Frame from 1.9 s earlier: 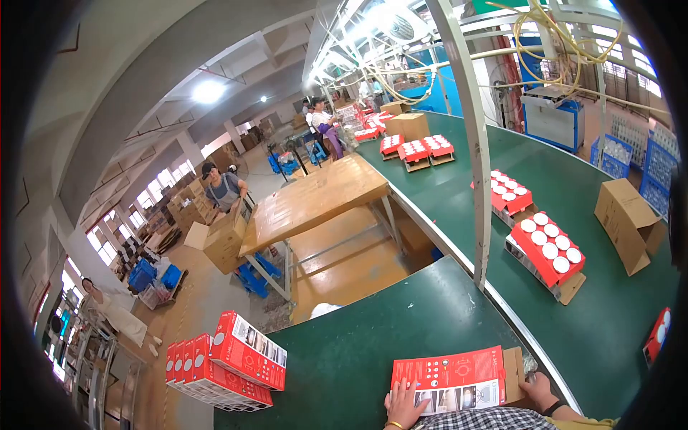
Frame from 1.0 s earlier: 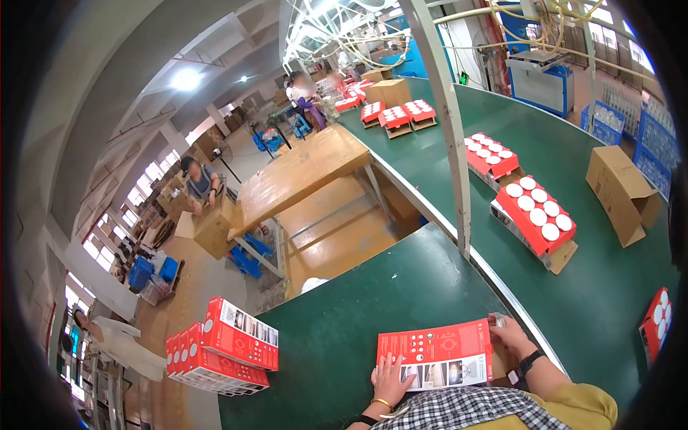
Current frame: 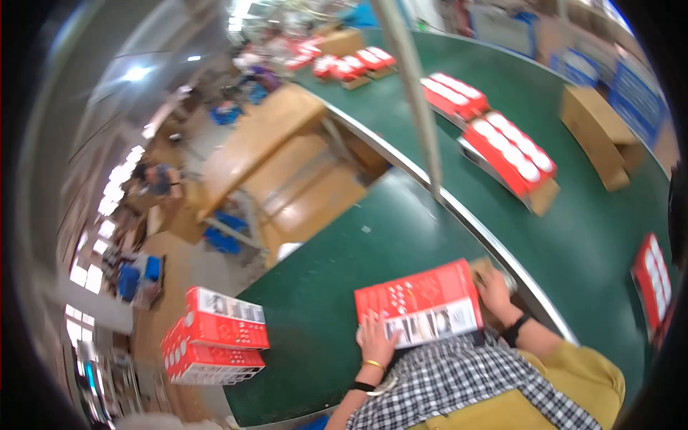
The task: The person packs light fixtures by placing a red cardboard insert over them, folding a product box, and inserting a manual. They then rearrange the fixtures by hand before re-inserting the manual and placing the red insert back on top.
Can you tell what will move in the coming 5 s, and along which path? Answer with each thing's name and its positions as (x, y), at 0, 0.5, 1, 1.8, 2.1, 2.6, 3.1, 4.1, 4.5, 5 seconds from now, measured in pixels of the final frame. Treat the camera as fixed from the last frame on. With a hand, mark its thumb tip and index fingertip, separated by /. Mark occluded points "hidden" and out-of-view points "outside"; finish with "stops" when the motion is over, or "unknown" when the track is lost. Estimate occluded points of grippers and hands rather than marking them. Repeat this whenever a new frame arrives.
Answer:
red product box: (419, 306) (423, 308) (423, 310) (422, 308) (422, 306) (420, 304) (418, 304) (399, 304) (377, 301) (382, 301)
cardboard insert tray with eight light fixtures: hidden hidden hidden hidden hidden hidden hidden (494, 287) (475, 279) (469, 280)
small metal knife: (485, 297) (489, 327) (504, 343) (487, 289) (487, 285) (492, 289) (498, 291) (537, 282) (516, 256) (313, 361)
left hand: (399, 333)/(380, 313) (394, 333)/(381, 312) (395, 334)/(384, 312) (398, 331)/(382, 311) (399, 332)/(384, 312) (398, 331)/(381, 310) (472, 301)/(470, 290) (446, 304)/(441, 300) (434, 294)/(434, 289) (317, 367)/(319, 363)
right hand: (479, 284)/(478, 275) (486, 335)/(480, 317) (499, 350)/(489, 343) (482, 299)/(473, 294) (482, 294)/(475, 286) (484, 280)/(483, 270) (484, 299)/(493, 292) (527, 286)/(532, 281) (511, 259)/(508, 258) (505, 257)/(506, 250)

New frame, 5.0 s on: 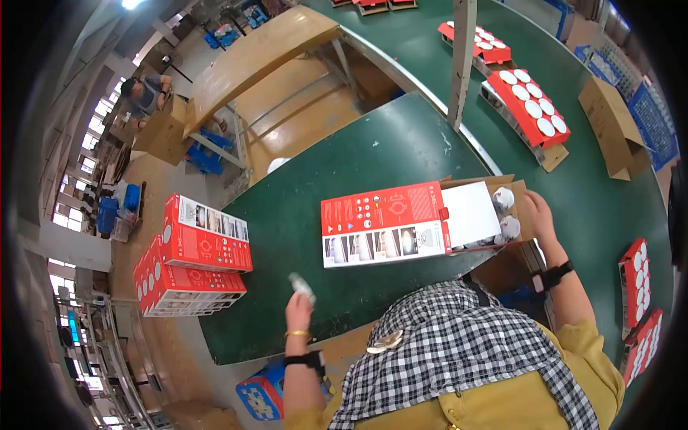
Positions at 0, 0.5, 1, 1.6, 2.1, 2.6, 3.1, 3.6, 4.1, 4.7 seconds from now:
red product box: (384, 225) (391, 222) (408, 222) (466, 199) (466, 199) (445, 203) (436, 211) (430, 218) (420, 221) (362, 204)
cardboard insert tray with eight light fixtures: (484, 214) (476, 216) (482, 224) (482, 227) (478, 227) (490, 224) (493, 219) (492, 210) (526, 193) (433, 209)
white paper manual: (471, 214) (471, 214) (471, 214) (493, 221) (391, 224) (395, 232) (397, 233) (399, 234) (397, 234) hidden
left hand: (305, 295)/(307, 291) (365, 242)/(359, 225) (412, 239)/(405, 208) (474, 207)/(472, 185) (376, 210)/(373, 193) (384, 216)/(372, 189) unknown
right hand: (525, 197)/(524, 193) (528, 219)/(524, 224) (552, 234)/(549, 235) (544, 218)/(533, 221) (543, 214)/(534, 214) (551, 215)/(545, 208) (553, 210)/(548, 204) (554, 198)/(547, 193) (586, 193)/(578, 185) (507, 191)/(500, 180)

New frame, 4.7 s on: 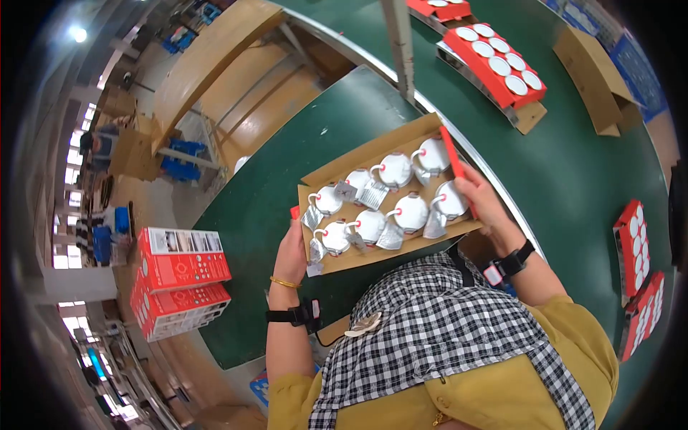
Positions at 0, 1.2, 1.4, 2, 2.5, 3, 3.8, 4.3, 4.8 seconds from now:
cardboard insert tray with eight light fixtures: (385, 197) (390, 211) stops
left hand: (293, 219)/(312, 209) (314, 246)/(314, 235) (296, 226)/(290, 218) (320, 221)/(318, 217) (352, 215)/(351, 212) (358, 208)/(356, 201) (369, 197)/(368, 194) (365, 199)/(364, 189) (360, 202)/(358, 189)
right hand: (457, 178)/(453, 162) (434, 172)/(438, 153) (382, 190)/(375, 180) (343, 188)/(342, 186) (374, 192)/(373, 186) (373, 202)/(366, 187) (381, 202)/(370, 183) (381, 201)/(369, 181) (373, 195)/(366, 183)

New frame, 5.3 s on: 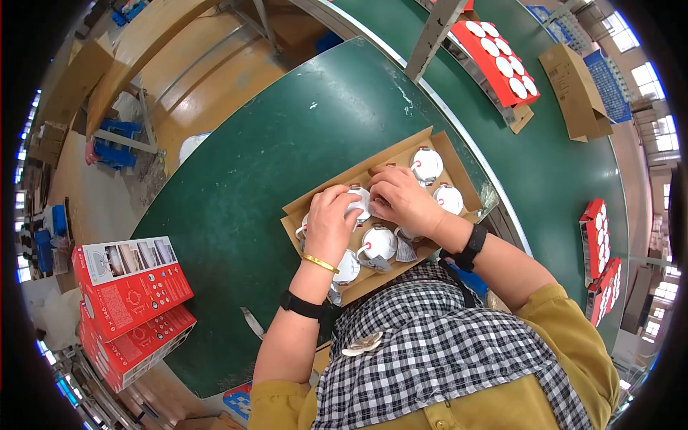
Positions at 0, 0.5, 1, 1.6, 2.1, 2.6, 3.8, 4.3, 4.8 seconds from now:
right hand: (376, 206)/(374, 198) (372, 208)/(373, 201) (374, 207)/(372, 201) (373, 206)/(372, 201) (413, 255)/(415, 247) (412, 243)/(410, 236) (409, 240)/(412, 237) stops

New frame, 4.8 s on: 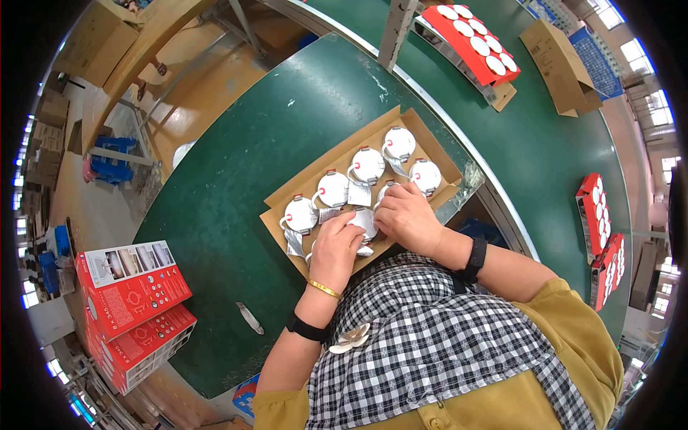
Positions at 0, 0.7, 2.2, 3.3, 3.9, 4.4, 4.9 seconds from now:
left hand: (362, 238)/(360, 232) (386, 221)/(399, 207) (384, 232)/(397, 217) (385, 232)/(400, 216) (420, 207)/(431, 192) (410, 207)/(421, 192) (408, 208)/(419, 193)
right hand: (380, 222)/(388, 222) (417, 199)/(414, 192) (415, 200)/(415, 195) (422, 194)/(423, 191) (443, 174)/(443, 167) (432, 178)/(432, 171) (430, 179)/(431, 173)

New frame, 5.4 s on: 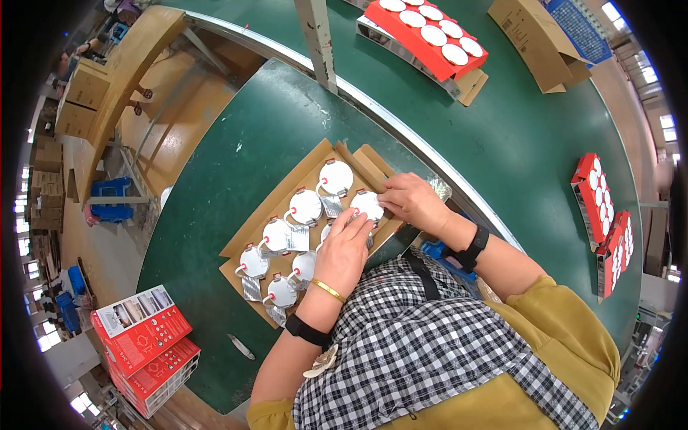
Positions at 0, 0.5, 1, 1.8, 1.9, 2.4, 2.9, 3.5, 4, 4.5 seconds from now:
cardboard insert tray with eight light fixtures: (315, 233) (315, 233) (312, 231) (309, 230) (309, 230) (309, 230) (309, 230) (299, 241) (297, 249) (305, 245)
left hand: (362, 241)/(370, 224) (360, 243)/(369, 226) (338, 219)/(344, 199) (332, 216)/(338, 191) (332, 216)/(339, 191) (330, 218)/(338, 192) (330, 220)/(339, 193) (292, 238)/(299, 223) (240, 270)/(242, 249) (292, 336)/(245, 303)
right hand: (383, 206)/(384, 199) (383, 208)/(382, 201) (360, 174)/(351, 166) (351, 174)/(349, 170) (351, 174)/(348, 168) (351, 175)/(348, 171) (352, 175)/(348, 170) (310, 202)/(304, 198) (340, 169)/(335, 161) (391, 199)/(364, 172)

